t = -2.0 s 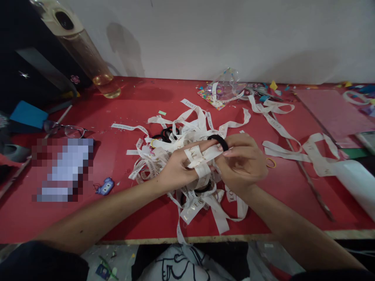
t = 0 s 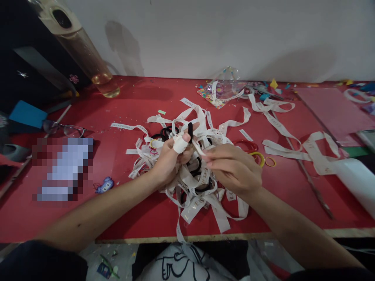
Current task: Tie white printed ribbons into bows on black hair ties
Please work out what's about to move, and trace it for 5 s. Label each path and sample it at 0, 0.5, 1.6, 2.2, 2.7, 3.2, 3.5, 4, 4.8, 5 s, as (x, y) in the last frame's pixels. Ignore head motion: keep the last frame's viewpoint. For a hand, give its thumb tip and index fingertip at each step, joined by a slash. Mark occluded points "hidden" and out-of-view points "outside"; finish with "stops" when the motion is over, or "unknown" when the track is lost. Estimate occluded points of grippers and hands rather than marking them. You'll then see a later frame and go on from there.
white printed ribbon: (182, 145) (184, 146) (184, 146) (185, 146) (186, 148) (184, 149) (188, 153) (192, 153) (185, 151) (190, 153)
black hair tie: (190, 132) (199, 138) (197, 139) (193, 141) (194, 140) (189, 138) (190, 139) (192, 138) (194, 140) (194, 141)
left hand: (191, 132)/(198, 141) (194, 127)/(215, 138) (190, 128)/(187, 155) (196, 130)/(189, 153) (199, 132)/(191, 156) (197, 135)/(206, 146) (202, 143)/(207, 143) (212, 160)/(206, 148) unknown
right hand: (205, 162)/(203, 168) (196, 164)/(188, 162) (195, 154)/(196, 162) (196, 150)/(194, 152) (198, 151)/(193, 152) (198, 151)/(188, 151) (195, 155)/(191, 157) (199, 149)/(208, 144) (199, 177)/(196, 188) (198, 160)/(201, 152)

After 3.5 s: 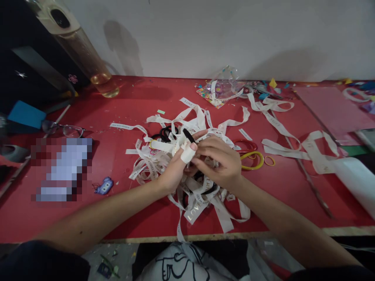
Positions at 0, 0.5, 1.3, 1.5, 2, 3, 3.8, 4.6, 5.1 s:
white printed ribbon: (187, 153) (191, 152) (184, 150) (189, 153) (197, 160) (188, 155) (190, 155) (191, 151) (188, 147)
black hair tie: (189, 138) (191, 138) (193, 140) (194, 141) (205, 147) (200, 149) (202, 150) (203, 152) (202, 153)
left hand: (201, 143)/(206, 143) (211, 160)/(206, 147) unknown
right hand: (194, 154)/(190, 157) (198, 149)/(208, 143) (198, 176)/(196, 188) (197, 159)/(200, 151) (206, 147)/(204, 158) (198, 165)/(189, 164) (191, 161)/(199, 165) (192, 169)/(197, 177) (188, 167)/(193, 178)

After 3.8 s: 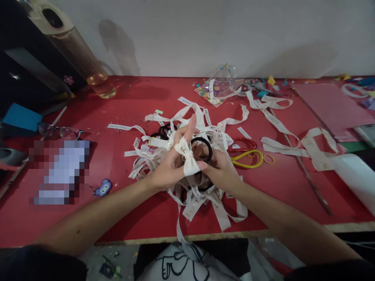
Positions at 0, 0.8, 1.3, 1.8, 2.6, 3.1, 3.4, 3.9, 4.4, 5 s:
white printed ribbon: (188, 155) (189, 151) (186, 148) (188, 147) (193, 149) (211, 136) (208, 140) (209, 146) (202, 154) (197, 155)
black hair tie: (200, 150) (201, 152) (200, 153) (204, 154) (210, 154) (224, 144) (217, 140) (204, 133) hidden hidden
left hand: (208, 167)/(205, 127) (205, 154)/(206, 125) (195, 134)/(214, 125) unknown
right hand: (189, 161)/(198, 165) (190, 169)/(195, 177) (186, 167)/(192, 178) (183, 173)/(196, 184) (199, 155)/(200, 149) (211, 142)/(216, 137) (211, 144)/(211, 141) (214, 139)/(211, 136) (203, 147)/(205, 146) (204, 144)/(197, 141)

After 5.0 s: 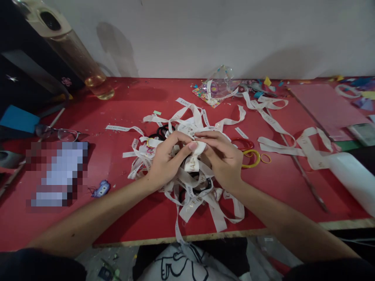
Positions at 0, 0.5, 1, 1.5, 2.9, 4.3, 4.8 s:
white printed ribbon: (195, 155) (200, 148) (201, 146) (199, 144) (192, 143) stops
left hand: (195, 143)/(192, 148) (204, 151)/(195, 147) (201, 150)/(194, 150) (198, 147)/(193, 142) (190, 152)/(187, 144) (190, 149)/(184, 145) (188, 147)/(184, 144)
right hand: (202, 144)/(195, 141) (207, 140)/(203, 140) (203, 139)/(204, 140) (203, 139)/(203, 139) (192, 156)/(195, 154) (192, 161)/(193, 157) (190, 160)/(190, 157)

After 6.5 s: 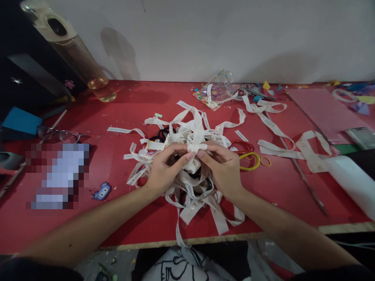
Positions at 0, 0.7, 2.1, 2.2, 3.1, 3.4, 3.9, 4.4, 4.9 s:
left hand: (191, 154)/(190, 152) (192, 153)/(187, 145) (188, 152)/(187, 147) (188, 152)/(187, 147) (195, 161)/(192, 159) (195, 161)/(193, 156) (190, 152)/(185, 146) (188, 149)/(183, 143) (187, 148)/(183, 144)
right hand: (197, 152)/(197, 148) (197, 152)/(204, 153) (194, 159)/(190, 158) (193, 158)/(190, 157) (200, 151)/(200, 154) (200, 151)/(199, 155) (204, 152)/(207, 149) (189, 163)/(194, 165) (194, 156)/(197, 153)

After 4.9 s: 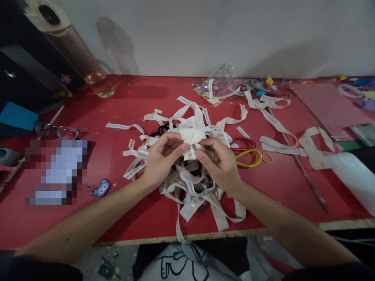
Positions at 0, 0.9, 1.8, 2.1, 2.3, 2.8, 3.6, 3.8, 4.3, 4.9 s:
white printed ribbon: (192, 144) (189, 140) (191, 141) (194, 145) (194, 145) (193, 146) (192, 151) (192, 151) (195, 154) (200, 144)
left hand: (188, 144)/(183, 140) (184, 142)/(180, 136) (187, 144)/(183, 141) (191, 149)/(189, 141) (191, 149)/(189, 143) (189, 149)/(189, 143) (188, 155)/(189, 149) (188, 154)/(189, 148) (197, 158)/(197, 144) (193, 150)/(190, 143)
right hand: (194, 153)/(198, 149) (194, 156)/(195, 153) (194, 154)/(193, 152) (195, 150)/(196, 144) (195, 149)/(196, 145) (194, 148)/(191, 149) (195, 155)/(193, 161) (194, 157)/(190, 160) (198, 153)/(197, 150) (194, 149)/(198, 141)

